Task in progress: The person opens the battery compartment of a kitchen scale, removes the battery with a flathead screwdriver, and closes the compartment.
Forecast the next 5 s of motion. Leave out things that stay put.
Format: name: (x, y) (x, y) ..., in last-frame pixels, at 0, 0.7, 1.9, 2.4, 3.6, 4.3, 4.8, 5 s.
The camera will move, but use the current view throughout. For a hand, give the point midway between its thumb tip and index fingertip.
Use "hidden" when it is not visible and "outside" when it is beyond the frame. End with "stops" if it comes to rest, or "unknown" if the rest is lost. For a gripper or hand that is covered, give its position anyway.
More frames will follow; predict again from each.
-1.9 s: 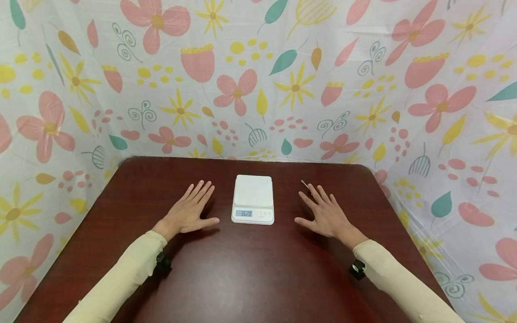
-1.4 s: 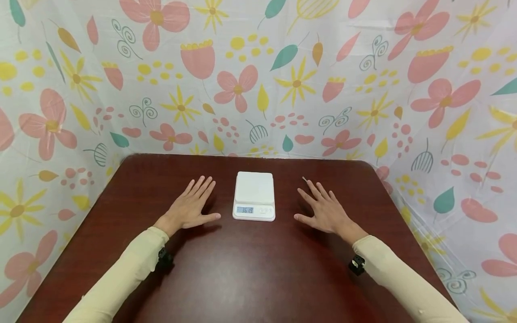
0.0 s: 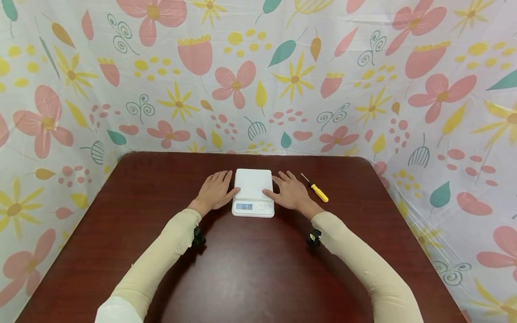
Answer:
white digital kitchen scale: (254, 192) (253, 192) (253, 188) (253, 189) (258, 179) (259, 182) (258, 191) (257, 193)
right hand: (277, 184) (277, 190) (279, 184) (279, 185) (283, 187) (284, 190) stops

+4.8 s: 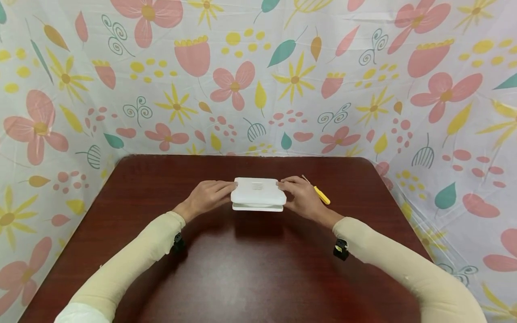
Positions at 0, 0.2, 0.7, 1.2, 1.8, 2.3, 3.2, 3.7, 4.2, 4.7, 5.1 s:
white digital kitchen scale: (258, 194) (258, 196) (257, 200) (256, 202) (256, 202) (256, 205) (256, 205) (256, 205) (255, 205) (256, 202) (256, 193)
left hand: (245, 192) (243, 191) (243, 195) (244, 196) (243, 193) (243, 197) (244, 174) (248, 181) (249, 183) (245, 181) (236, 185)
right hand: (285, 194) (288, 195) (285, 197) (284, 199) (284, 197) (286, 202) (297, 211) (287, 225) (284, 226) (289, 221) (295, 197)

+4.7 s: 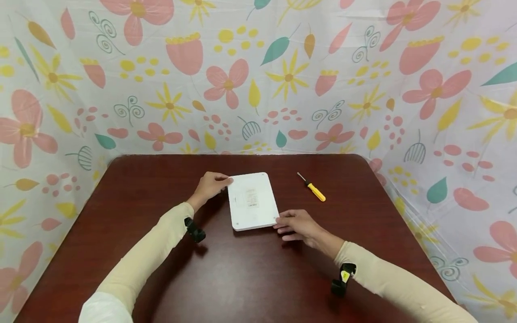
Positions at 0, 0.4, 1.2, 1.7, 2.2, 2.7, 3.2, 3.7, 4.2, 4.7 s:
small white battery cover: hidden hidden (252, 203) (251, 204) (251, 204) (250, 203) (251, 203) (251, 203) (255, 198) (268, 190)
left hand: (240, 180) (232, 184) (237, 207) (237, 207) (234, 193) (238, 195) stops
right hand: (285, 218) (291, 195) (285, 177) (284, 178) (266, 177) (262, 199) (262, 202) (264, 204) (261, 197) (267, 188)

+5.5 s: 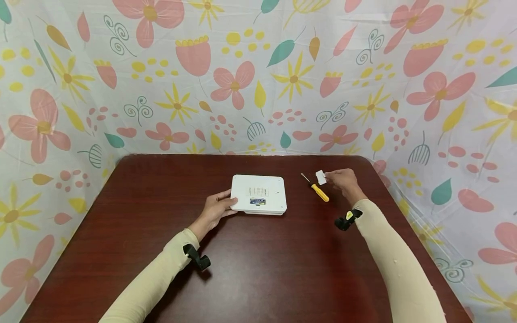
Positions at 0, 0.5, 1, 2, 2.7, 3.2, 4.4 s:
small white battery cover: (321, 177) (328, 185) (328, 186) hidden (327, 184) stops
yellow-handled flathead screwdriver: (316, 188) (316, 188) (316, 188) (305, 180) (282, 192) stops
right hand: (333, 175) (341, 183) (337, 181) (316, 182) (296, 193) stops

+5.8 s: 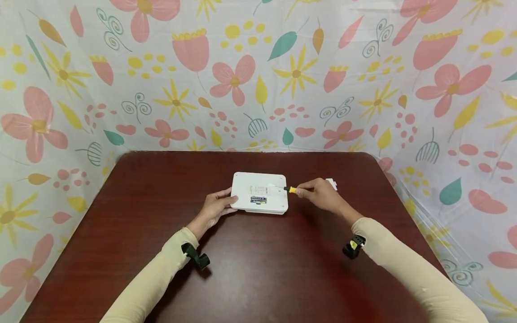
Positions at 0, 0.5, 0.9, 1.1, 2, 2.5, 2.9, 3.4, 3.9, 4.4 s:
yellow-handled flathead screwdriver: (292, 190) (293, 186) (289, 189) (286, 191) (277, 192) (283, 194) (287, 196) (283, 193) stops
right hand: (304, 192) (304, 187) (300, 188) (296, 190) (291, 194) (294, 196) (297, 196) (293, 196) stops

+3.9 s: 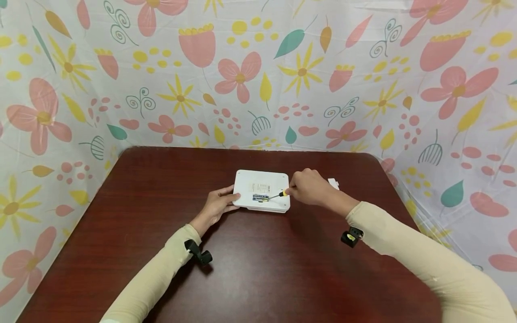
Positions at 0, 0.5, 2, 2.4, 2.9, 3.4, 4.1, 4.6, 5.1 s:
yellow-handled flathead screwdriver: (286, 192) (283, 193) (290, 202) (290, 201) (290, 199) (291, 195) (286, 194) (289, 198) (303, 190)
right hand: (297, 196) (294, 194) (301, 203) (300, 202) (300, 201) (302, 196) (297, 194) (301, 199) (313, 193)

